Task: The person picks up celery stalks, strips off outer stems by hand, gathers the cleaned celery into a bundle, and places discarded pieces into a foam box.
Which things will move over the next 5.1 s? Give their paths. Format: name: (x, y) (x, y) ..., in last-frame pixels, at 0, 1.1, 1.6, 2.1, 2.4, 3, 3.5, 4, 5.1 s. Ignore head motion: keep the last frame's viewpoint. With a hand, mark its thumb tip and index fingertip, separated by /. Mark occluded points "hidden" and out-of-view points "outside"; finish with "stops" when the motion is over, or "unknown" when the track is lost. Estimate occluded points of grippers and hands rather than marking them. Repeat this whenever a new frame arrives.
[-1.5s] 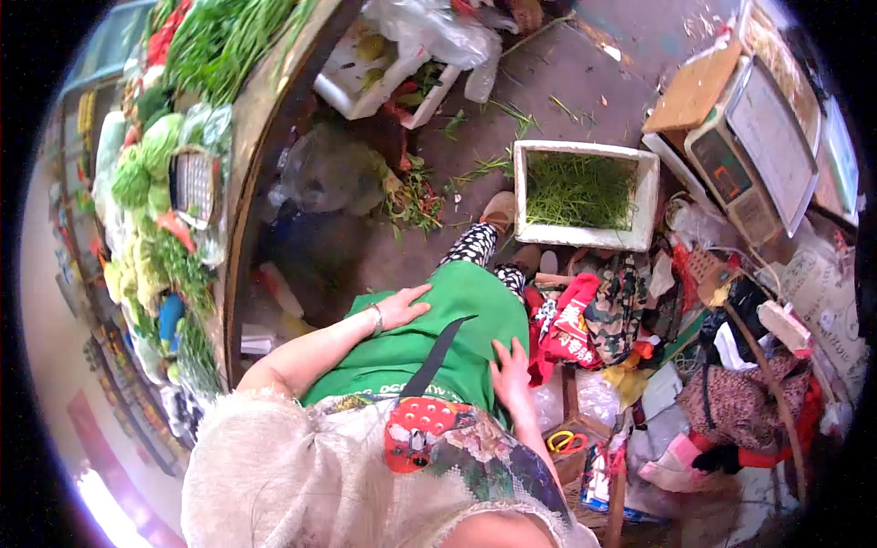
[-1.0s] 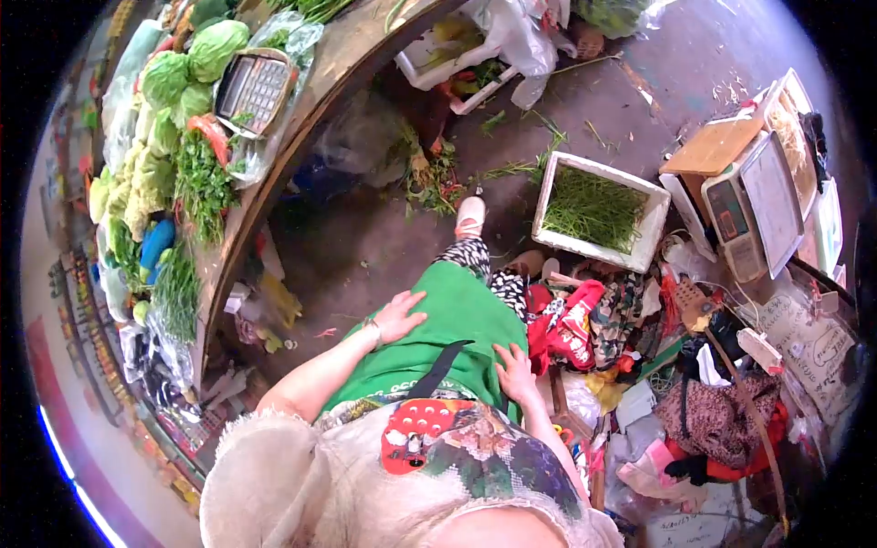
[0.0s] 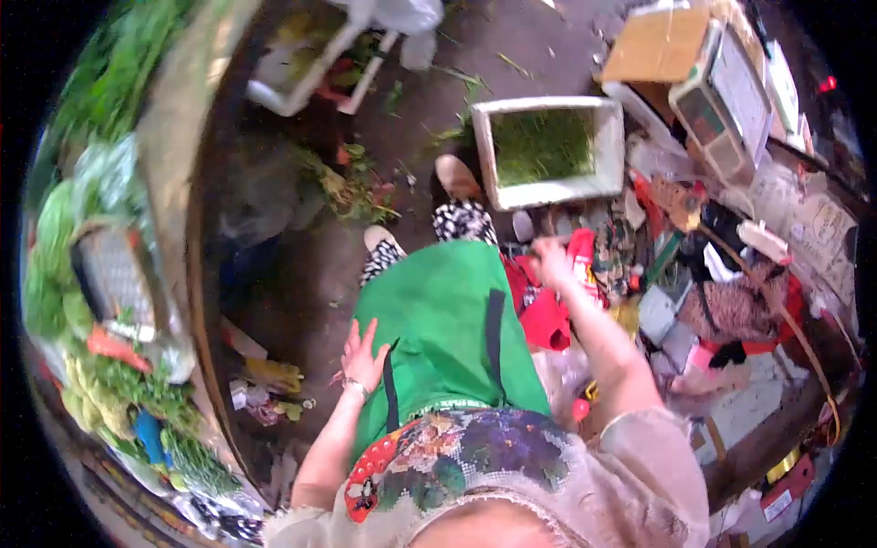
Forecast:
white foam box of green stems: (548, 151) (538, 144) (506, 100) stops
large bunch of celery: (326, 178) (326, 178) (326, 178) (326, 178) (326, 178) (317, 180) (309, 192) (340, 273) (346, 273)
red plastic tie: hidden hidden hidden hidden hidden hidden (321, 197) (398, 256) (400, 288)
left hand: (386, 347)/(373, 321) (386, 298)/(375, 276) (381, 289)/(369, 275) (380, 285)/(367, 274) (384, 250)/(373, 237) (373, 269)/(360, 259) (369, 260)/(355, 251) (346, 266)/(349, 232) (324, 269)/(323, 263)
right hand: (531, 259)/(534, 246) (522, 189)/(519, 194) (441, 133)/(439, 133) (396, 168)/(393, 168) (346, 185)/(345, 180) (326, 189)/(329, 181) (317, 181)/(319, 189) (411, 256)/(385, 238) (416, 271)/(411, 268)

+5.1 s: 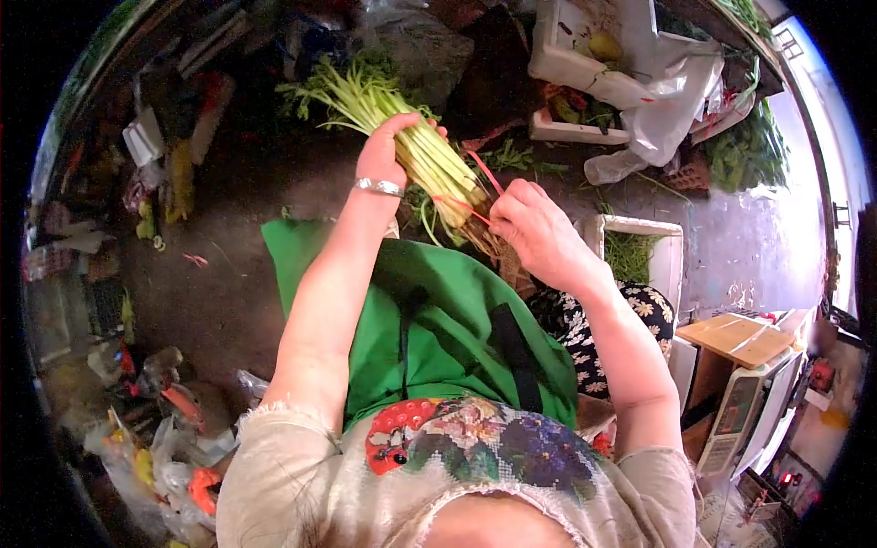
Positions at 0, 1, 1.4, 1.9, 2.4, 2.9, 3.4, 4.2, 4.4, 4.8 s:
large bunch of celery: (418, 148) (389, 133) (441, 146) (470, 163) (494, 170) (475, 166) (475, 170) (476, 204) stops
red plastic tie: (480, 208) (558, 185) (597, 168) (590, 168) (583, 168) stops
small handful of celery stalks: hidden hidden hidden hidden hidden hidden hidden (532, 156) (497, 136) (491, 135)
left hand: (415, 115)/(418, 116) (374, 93)/(383, 92) (446, 128)/(454, 116) (465, 163)/(483, 147) (462, 147)/(479, 139) (478, 162)/(476, 135) (479, 154)/(479, 137) (505, 146)/(528, 161) (501, 128)/(517, 122) (499, 122)/(510, 114)
right hand: (499, 229)/(503, 219) (567, 177)/(563, 173) (605, 165)/(602, 152) (492, 205)/(495, 174) (540, 187)/(526, 169) (502, 199)/(491, 187) (502, 204)/(501, 195) (534, 181)/(526, 177) (515, 194)/(513, 182) (536, 180)/(525, 181)

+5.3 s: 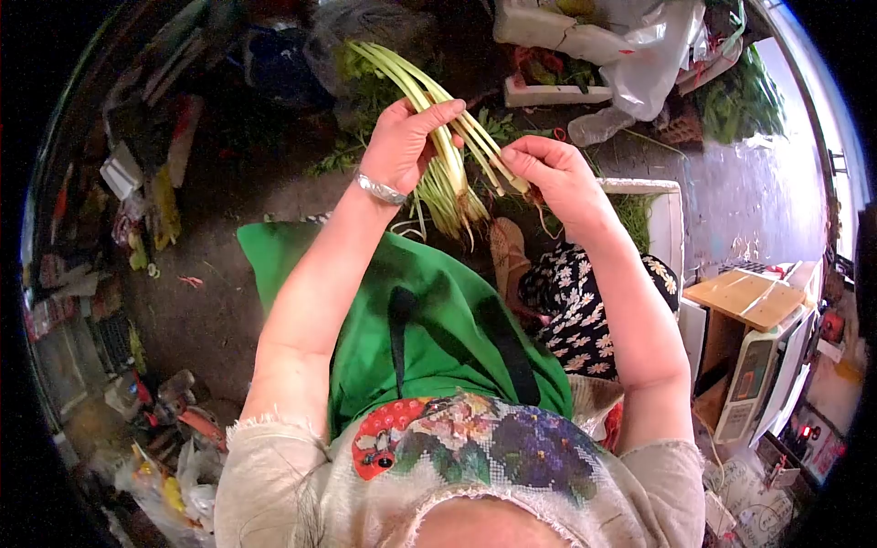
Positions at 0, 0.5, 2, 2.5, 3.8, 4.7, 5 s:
small handful of celery stalks: (445, 130) (447, 136) (479, 157) (480, 160) (265, 118) (460, 119) (486, 115)
celery stalk with root: hidden hidden hidden hidden (469, 200) (515, 119) (540, 115)
left hand: (456, 104)/(450, 104) (453, 98)/(457, 95) (490, 151)/(498, 163) (485, 139)/(502, 148) (305, 89)/(299, 84) (487, 140)/(490, 120) (509, 122)/(504, 113)
right hand: (506, 152)/(496, 158) (503, 164)/(497, 166) (606, 90)/(572, 82) (529, 131)/(518, 127) (461, 208)/(468, 208) (533, 137)/(519, 109) (566, 77)/(558, 64)

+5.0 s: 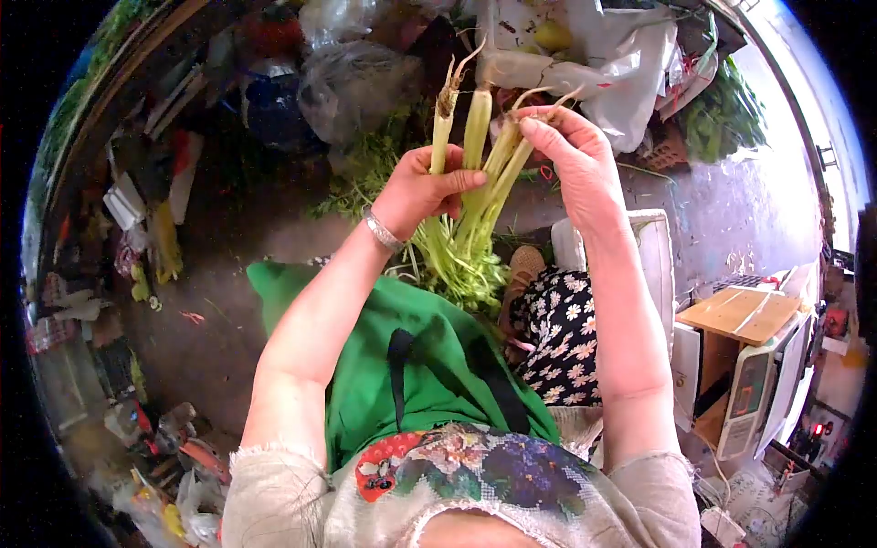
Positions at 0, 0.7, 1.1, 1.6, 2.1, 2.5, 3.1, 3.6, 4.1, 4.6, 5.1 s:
small handful of celery stalks: (459, 171) (449, 177) (450, 179) (456, 182) (438, 178) (440, 178) (436, 173) (438, 180) (417, 162) (305, 119) (447, 168)
celery stalk with root: (510, 167) (498, 175) (528, 184) (524, 186) (526, 192) (522, 193) (525, 185) (530, 192) (550, 196) (601, 186) (514, 180)
left hand: (482, 176)/(478, 166) (470, 171)/(470, 170) (472, 180)/(473, 181) (485, 190)/(487, 186) (463, 169)/(463, 169) (465, 175)/(467, 175) (467, 173)/(454, 163) (468, 187)/(464, 168) (435, 163)/(433, 149) (327, 105)/(326, 103) (494, 176)/(491, 153)
right hand: (530, 131)/(524, 116) (512, 116)/(500, 113) (493, 128)/(508, 104) (492, 136)/(485, 117) (490, 140)/(486, 134) (491, 143)/(480, 131) (479, 145)/(481, 136) (485, 152)/(487, 144) (503, 158)/(502, 147) (573, 114)/(583, 105) (509, 121)/(484, 113)

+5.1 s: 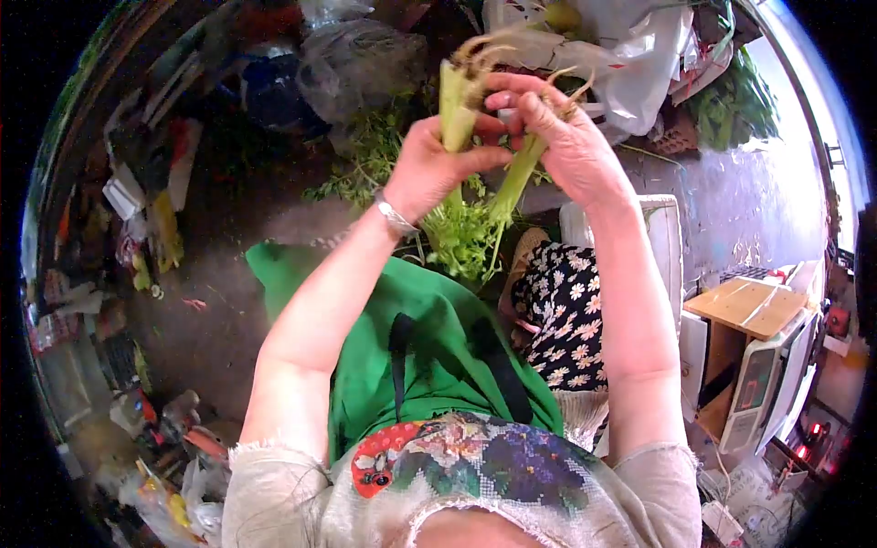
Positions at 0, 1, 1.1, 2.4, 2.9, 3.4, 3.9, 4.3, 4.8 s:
celery stalk with root: (528, 158) (566, 173) (567, 175) (561, 186) (562, 178) (584, 183) (580, 181) (563, 178) (566, 170)
left hand: (505, 153)/(502, 130) (498, 151)/(490, 136) (499, 152)/(491, 137) (467, 117)/(474, 106) (466, 116)/(471, 106) (470, 120)/(467, 110) (473, 124)/(467, 114) (490, 142)/(482, 129) (477, 156)/(472, 141)
right hand: (523, 95)/(495, 86) (524, 102)/(521, 98) (524, 104)/(521, 100) (489, 138)/(485, 127) (518, 125)/(514, 126) (512, 127)/(508, 107) (520, 117)/(518, 121) (512, 109)/(505, 93) (536, 112)/(532, 97)

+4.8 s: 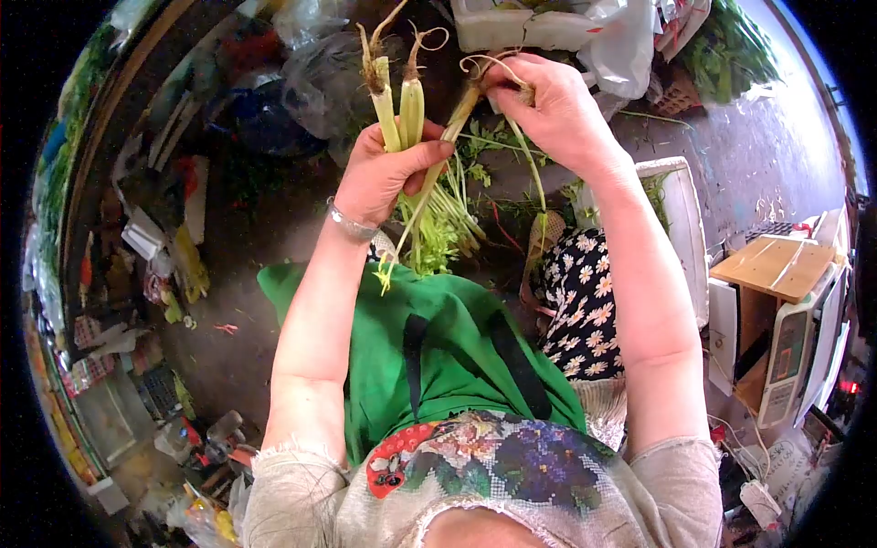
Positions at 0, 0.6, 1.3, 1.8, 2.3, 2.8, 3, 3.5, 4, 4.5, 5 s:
small handful of celery stalks: (411, 140) (418, 142) (410, 137) (417, 142) (413, 140) (416, 150) (453, 163) (430, 151) (435, 152) (438, 153) (423, 151)
celery stalk with root: (541, 148) (548, 162) (567, 150) (531, 169) (551, 160) (516, 140) (493, 140) (465, 140) (469, 145) (468, 150) (459, 149)
left hand: (445, 151)/(438, 137) (455, 149)/(445, 134) (447, 138)/(438, 131) (456, 141)/(440, 131) (448, 133)/(435, 121) (457, 134)/(459, 124) (494, 156)/(488, 134) (458, 134)/(455, 125) (473, 149)/(467, 139) (472, 152)/(465, 140) (453, 141)/(464, 134)
right hand: (496, 94)/(490, 79) (472, 108)/(472, 109) (498, 87)/(495, 82) (454, 122)/(460, 116) (483, 103)/(479, 99) (524, 45)/(477, 43) (513, 40)/(479, 41) (492, 91)/(511, 97) (490, 94)/(488, 87) (490, 98)/(488, 90) (508, 95)/(499, 74)

